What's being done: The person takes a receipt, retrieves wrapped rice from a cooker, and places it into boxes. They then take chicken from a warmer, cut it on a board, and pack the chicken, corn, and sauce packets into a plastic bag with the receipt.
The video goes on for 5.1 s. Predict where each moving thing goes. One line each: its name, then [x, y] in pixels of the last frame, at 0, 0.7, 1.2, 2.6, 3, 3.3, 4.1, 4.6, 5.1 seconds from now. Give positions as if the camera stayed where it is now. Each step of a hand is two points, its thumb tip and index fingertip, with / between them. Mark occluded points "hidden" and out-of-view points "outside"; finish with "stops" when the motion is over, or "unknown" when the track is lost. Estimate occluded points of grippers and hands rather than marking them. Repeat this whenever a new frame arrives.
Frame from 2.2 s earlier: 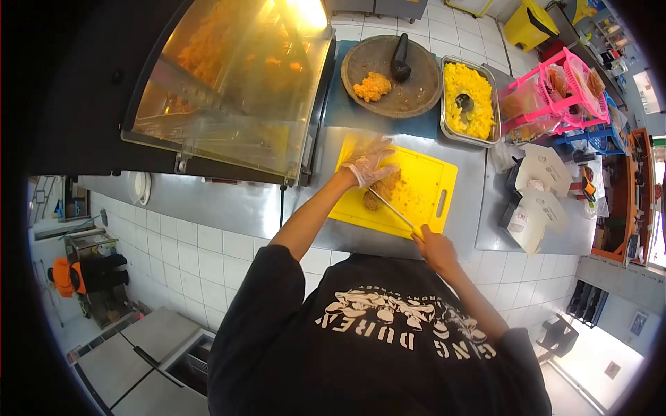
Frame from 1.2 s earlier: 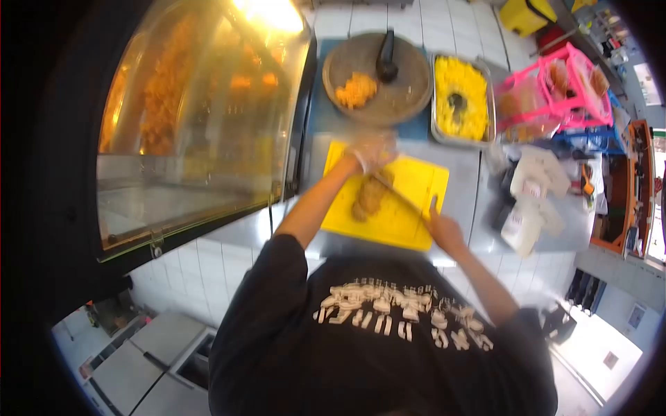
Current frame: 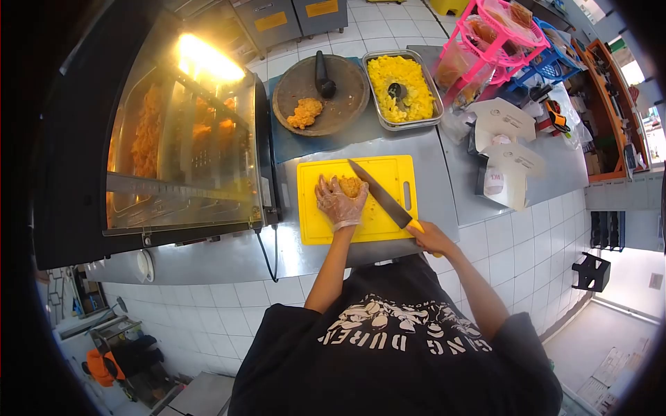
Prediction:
yellow-handled kitchen knife: [388, 203] [469, 230] [530, 249] [449, 202] [368, 187] [366, 199] [357, 206] [358, 210] [354, 218]
fried chicken fillet: [347, 188] [437, 202] [519, 191] [515, 185] stops
fried chicken fillet: [305, 113] [305, 113] [305, 113] [310, 124] [344, 192] [341, 197] stops
left hand: [364, 186]/[332, 177] [452, 209]/[441, 181] [528, 196]/[528, 177] [325, 122]/[304, 121] [351, 202]/[332, 191] [339, 164]/[332, 151] [345, 167]/[341, 149] [346, 168]/[341, 152] [337, 176]/[328, 158]
right hand: [409, 227]/[413, 234] [481, 236]/[483, 249] [534, 276]/[529, 287] [464, 233]/[466, 247] [397, 214]/[405, 215] [388, 215]/[398, 208] [384, 226]/[394, 221] [380, 230]/[390, 227] [378, 234]/[388, 227]

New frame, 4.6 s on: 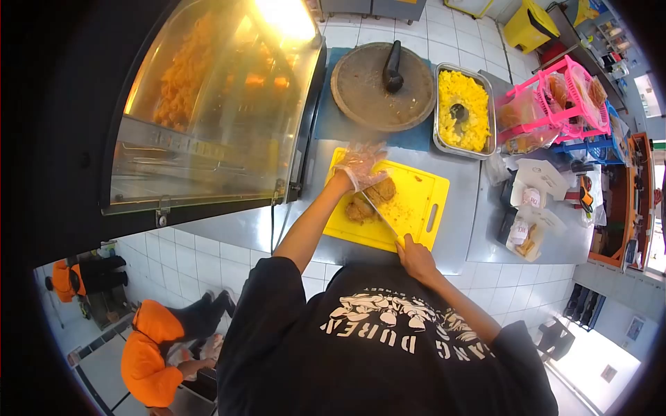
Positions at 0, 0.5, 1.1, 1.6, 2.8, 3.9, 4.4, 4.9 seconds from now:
yellow-handled kitchen knife: [383, 217] [378, 224] [405, 208] [405, 204] [423, 193] [406, 218] stops
left hand: [387, 171]/[386, 152] [376, 177]/[372, 154] [398, 164]/[395, 154] [395, 164]/[393, 155] [369, 198]/[351, 183] [357, 216]/[339, 199] [353, 216]/[337, 201] [352, 213]/[335, 201]
right hand: [397, 244]/[407, 243] [396, 248]/[407, 244] [423, 231]/[433, 228] [424, 227]/[433, 223] [439, 230]/[447, 231] [429, 204]/[435, 201] [423, 188]/[425, 188] [429, 190]/[431, 185]

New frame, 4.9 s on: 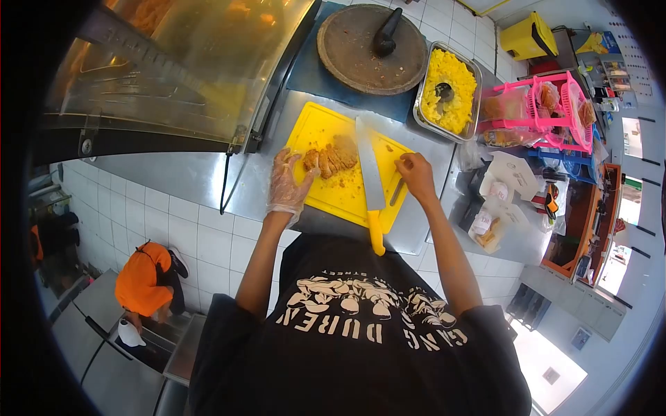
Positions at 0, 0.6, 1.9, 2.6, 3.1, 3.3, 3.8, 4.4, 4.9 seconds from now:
left hand: [316, 173]/[299, 158] [312, 174]/[294, 160] [306, 174]/[289, 161] [303, 174]/[288, 161] unknown
right hand: [400, 162]/[403, 157] [400, 156]/[403, 153] [389, 156]/[392, 144] [392, 155]/[391, 154] [397, 148]/[396, 146] [401, 145]/[401, 143] [407, 147]/[409, 142] [398, 154]/[399, 151] [405, 149]/[404, 146]

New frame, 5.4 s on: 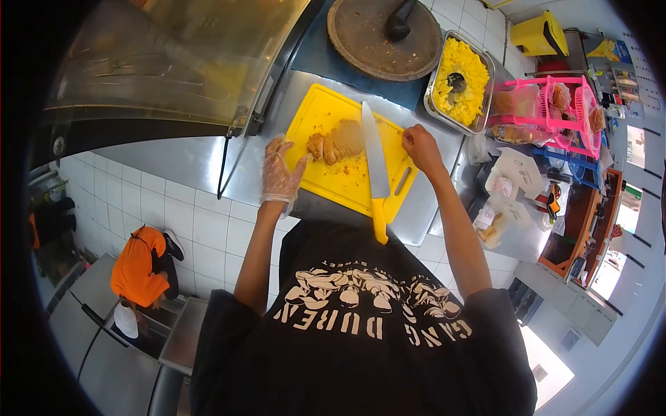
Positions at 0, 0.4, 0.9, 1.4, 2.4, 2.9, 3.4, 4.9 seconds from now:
yellow-handled kitchen knife: [378, 175] [378, 175] [378, 175] [378, 175] [378, 175] [378, 175] [378, 175] [395, 141]
left hand: [306, 159]/[291, 145] [299, 159]/[286, 143] [307, 156]/[294, 142] [307, 156]/[293, 143] [297, 164]/[284, 152] [302, 158]/[290, 145] [302, 155]/[290, 142] [371, 129]/[319, 127]
right hand: [406, 138]/[407, 137] [449, 135]/[448, 137] [460, 166]/[462, 169] [412, 280]/[413, 279] [412, 147]/[413, 148] [409, 145]/[413, 148] [431, 246]/[430, 249] [421, 163]/[421, 170]

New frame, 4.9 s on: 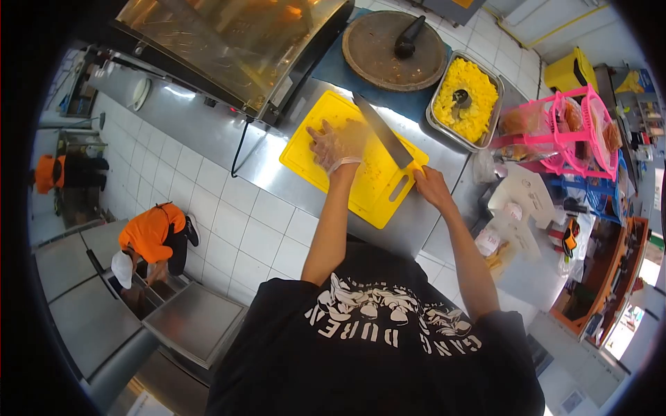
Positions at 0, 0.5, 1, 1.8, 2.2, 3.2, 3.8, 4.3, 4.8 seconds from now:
yellow-handled kitchen knife: [395, 149] [393, 161] [379, 189] [498, 237] [526, 244] [526, 300] [493, 203] [341, 131] [340, 124]
fried chicken fillet: [343, 138] [347, 137] [363, 156] [535, 211] [552, 220] [505, 196] hidden hidden hidden
left hand: [365, 127]/[321, 122] [367, 132]/[332, 120] [379, 170]/[366, 133] [518, 222]/[537, 201] [526, 222]/[538, 208] [512, 215]/[510, 208] [488, 200]/[489, 193] [292, 152]/[290, 150] [333, 202]/[330, 185]
right hand: [417, 170]/[419, 179] [419, 172]/[421, 180] [405, 206]/[404, 221] [510, 264]/[498, 270] [544, 270]/[536, 271] [521, 330]/[517, 329] [505, 250]/[511, 232] [347, 196]/[353, 175] [335, 205]/[340, 203]

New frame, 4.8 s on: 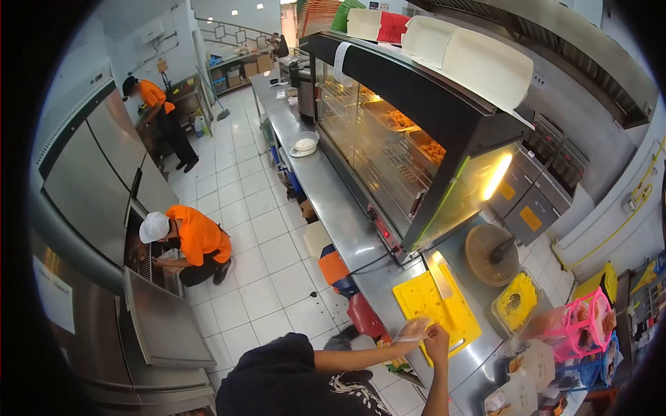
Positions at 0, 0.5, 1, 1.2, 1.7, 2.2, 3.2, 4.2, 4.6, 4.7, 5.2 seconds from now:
white paper receipt: [341, 60] [341, 60] [342, 77] [419, 194] [503, 352] [486, 323] [495, 328] [511, 384] [505, 392] stops
metal serving spoon: [513, 301] [513, 301] [513, 301] [513, 301] [513, 301] [513, 299] [507, 314] [545, 372] [526, 385] [522, 386] [548, 371]
scoop of yellow corn: hidden hidden hidden hidden hidden hidden hidden [550, 370] [525, 385] [520, 389] [520, 389]
left hand: [427, 330]/[427, 320] [340, 158]/[344, 155] [349, 90]/[334, 80] [406, 222]/[398, 212] [491, 366]/[508, 332] [480, 324]/[486, 321] [498, 314]/[497, 319] [520, 379]/[523, 371] [510, 385]/[512, 383] [509, 385]/[511, 383] [516, 382]/[519, 376]
right hand: [423, 334]/[426, 334] [453, 298]/[460, 295] [449, 319]/[453, 315] [430, 356]/[430, 354] [502, 319]/[500, 321] [511, 304]/[510, 307] [509, 316]/[507, 319] [552, 379]/[547, 381] [527, 395]/[525, 393] [523, 398]/[524, 394] [548, 382]/[546, 379]

